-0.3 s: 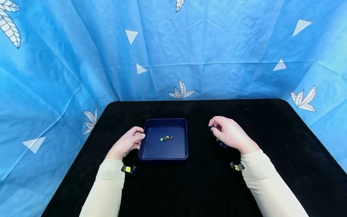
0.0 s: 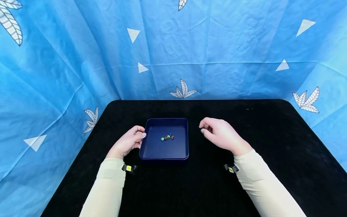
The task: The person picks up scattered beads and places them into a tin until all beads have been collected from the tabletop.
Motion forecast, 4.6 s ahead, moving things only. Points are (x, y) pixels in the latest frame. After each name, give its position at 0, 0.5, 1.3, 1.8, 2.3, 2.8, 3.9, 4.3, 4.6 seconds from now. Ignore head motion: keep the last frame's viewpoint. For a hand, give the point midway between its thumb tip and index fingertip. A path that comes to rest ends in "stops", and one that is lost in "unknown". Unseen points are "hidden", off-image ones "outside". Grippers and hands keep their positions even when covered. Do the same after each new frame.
blue glass bead: (202, 128) (189, 126) (171, 127) (172, 126) (177, 133) stops
right hand: (200, 129) (186, 128) (168, 129) (168, 126) (170, 124) (178, 123) (210, 130) (216, 137) (216, 140)

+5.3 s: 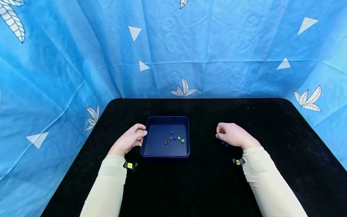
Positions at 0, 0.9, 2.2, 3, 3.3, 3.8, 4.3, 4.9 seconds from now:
right hand: (216, 136) (213, 125) (191, 127) (176, 127) (169, 123) (170, 124) (178, 121) (193, 122)

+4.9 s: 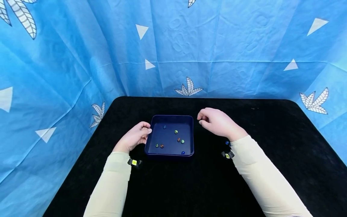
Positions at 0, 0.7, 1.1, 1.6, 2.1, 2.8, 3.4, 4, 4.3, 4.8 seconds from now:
right hand: (197, 121) (215, 130) (220, 137) (224, 142) (223, 143) (223, 144) (221, 140) (216, 137) (208, 133) (191, 130)

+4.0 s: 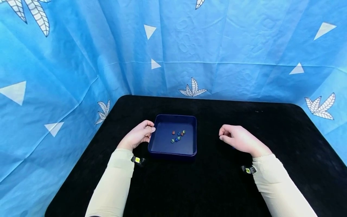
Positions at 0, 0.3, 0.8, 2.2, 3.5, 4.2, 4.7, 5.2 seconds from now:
right hand: (219, 138) (212, 134) (194, 130) (179, 121) (215, 128) (227, 137) (229, 141) (230, 147)

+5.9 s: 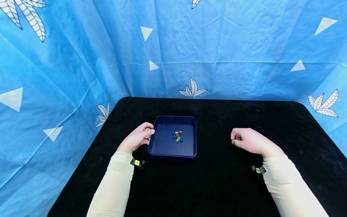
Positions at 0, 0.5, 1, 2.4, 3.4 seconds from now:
blue glass bead: (233, 142) (234, 130) (228, 129) (206, 129) hidden
right hand: (232, 143) (233, 131) (227, 130) (204, 130) (180, 126)

